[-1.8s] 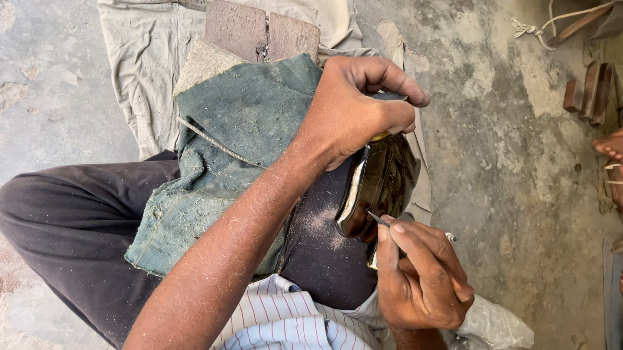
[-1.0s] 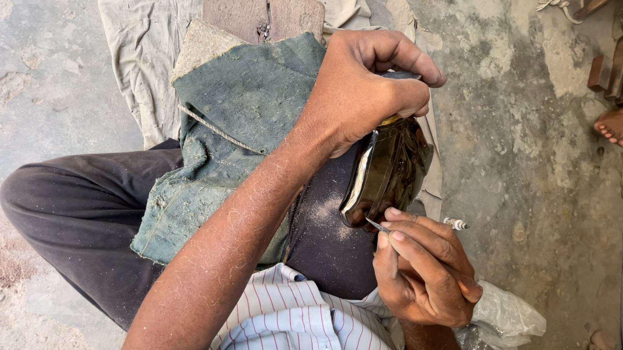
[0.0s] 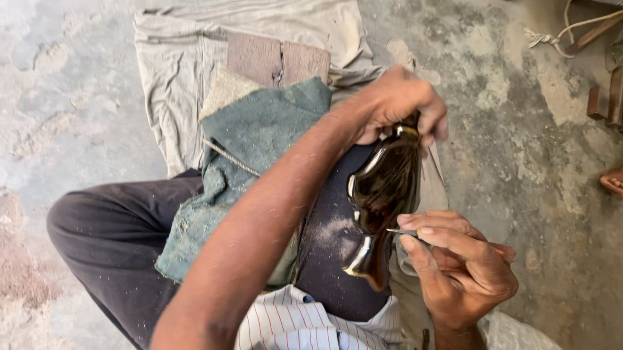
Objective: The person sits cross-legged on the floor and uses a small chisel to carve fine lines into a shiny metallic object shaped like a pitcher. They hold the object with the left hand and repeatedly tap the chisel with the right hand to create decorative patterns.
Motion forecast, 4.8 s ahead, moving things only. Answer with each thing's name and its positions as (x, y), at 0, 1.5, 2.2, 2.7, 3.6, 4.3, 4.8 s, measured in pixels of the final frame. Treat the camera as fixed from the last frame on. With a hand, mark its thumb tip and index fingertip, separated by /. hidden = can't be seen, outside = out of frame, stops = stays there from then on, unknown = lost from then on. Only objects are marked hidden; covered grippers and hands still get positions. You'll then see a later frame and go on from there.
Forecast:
small wooden-handled chisel: (443, 240) (462, 221) (444, 199) (441, 187) (442, 182) (444, 200) (446, 224)
left hand: (427, 128)/(441, 129) (424, 143)/(441, 146) (371, 130)/(395, 113) (383, 130)/(403, 117) (388, 129)/(406, 114) (397, 129)/(410, 116) (404, 127)/(418, 116)
right hand: (407, 232)/(428, 228) (432, 215)/(453, 211) (409, 193)/(429, 181) (402, 176)/(419, 169) (406, 168)/(420, 160) (406, 190)/(419, 184) (411, 208)/(425, 203)

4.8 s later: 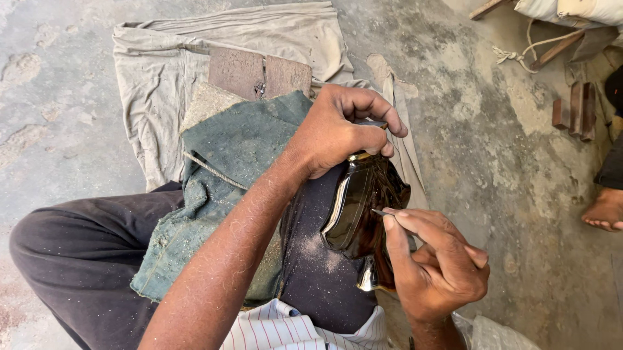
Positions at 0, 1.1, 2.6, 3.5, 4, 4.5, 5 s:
shiny dark metallic pitcher: (364, 204) (367, 203) (379, 196) (367, 205) (360, 206) stops
small wooden-handled chisel: (425, 232) (420, 246) (407, 274) (426, 253) (427, 209) (427, 206) (428, 221)
left hand: (383, 140)/(395, 129) (389, 137)/(399, 127) (410, 125)/(410, 127) (391, 138)/(403, 129) (380, 142)/(393, 130) stops
right hand: (392, 218)/(405, 213) (387, 229)/(399, 226) (382, 255)/(385, 254) (396, 235)/(408, 234) (393, 194)/(408, 188) (393, 194)/(407, 186) (393, 206)/(403, 204)

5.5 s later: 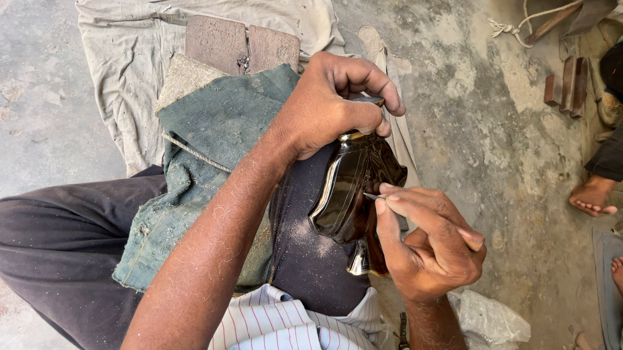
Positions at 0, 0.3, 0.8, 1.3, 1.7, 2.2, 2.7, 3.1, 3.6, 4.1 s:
shiny dark metallic pitcher: (354, 189) (355, 187) (357, 187) (360, 186) (363, 185) (369, 182) (370, 181) (371, 181) (371, 182) (355, 188)
small wooden-handled chisel: (421, 215) (414, 229) (411, 234) (409, 244) (404, 253) (402, 257) (398, 260) (395, 264) (397, 268) (335, 308)
left hand: (378, 117)/(393, 106) (378, 117)/(393, 106) (382, 114)/(397, 103) (385, 113)/(398, 104) (390, 111)/(401, 102) (400, 109)/(410, 104) (404, 107)/(411, 104) (405, 105)/(412, 102) (402, 107)/(410, 103) (406, 133)/(386, 123)
right hand: (382, 200)/(395, 198) (378, 211)/(391, 208) (380, 216)/(392, 213) (376, 223)/(385, 221) (374, 232)/(382, 230) (375, 235)/(381, 234) (374, 240)/(376, 239) (369, 244)/(373, 243) (370, 245)/(373, 247) (286, 299)/(307, 296)

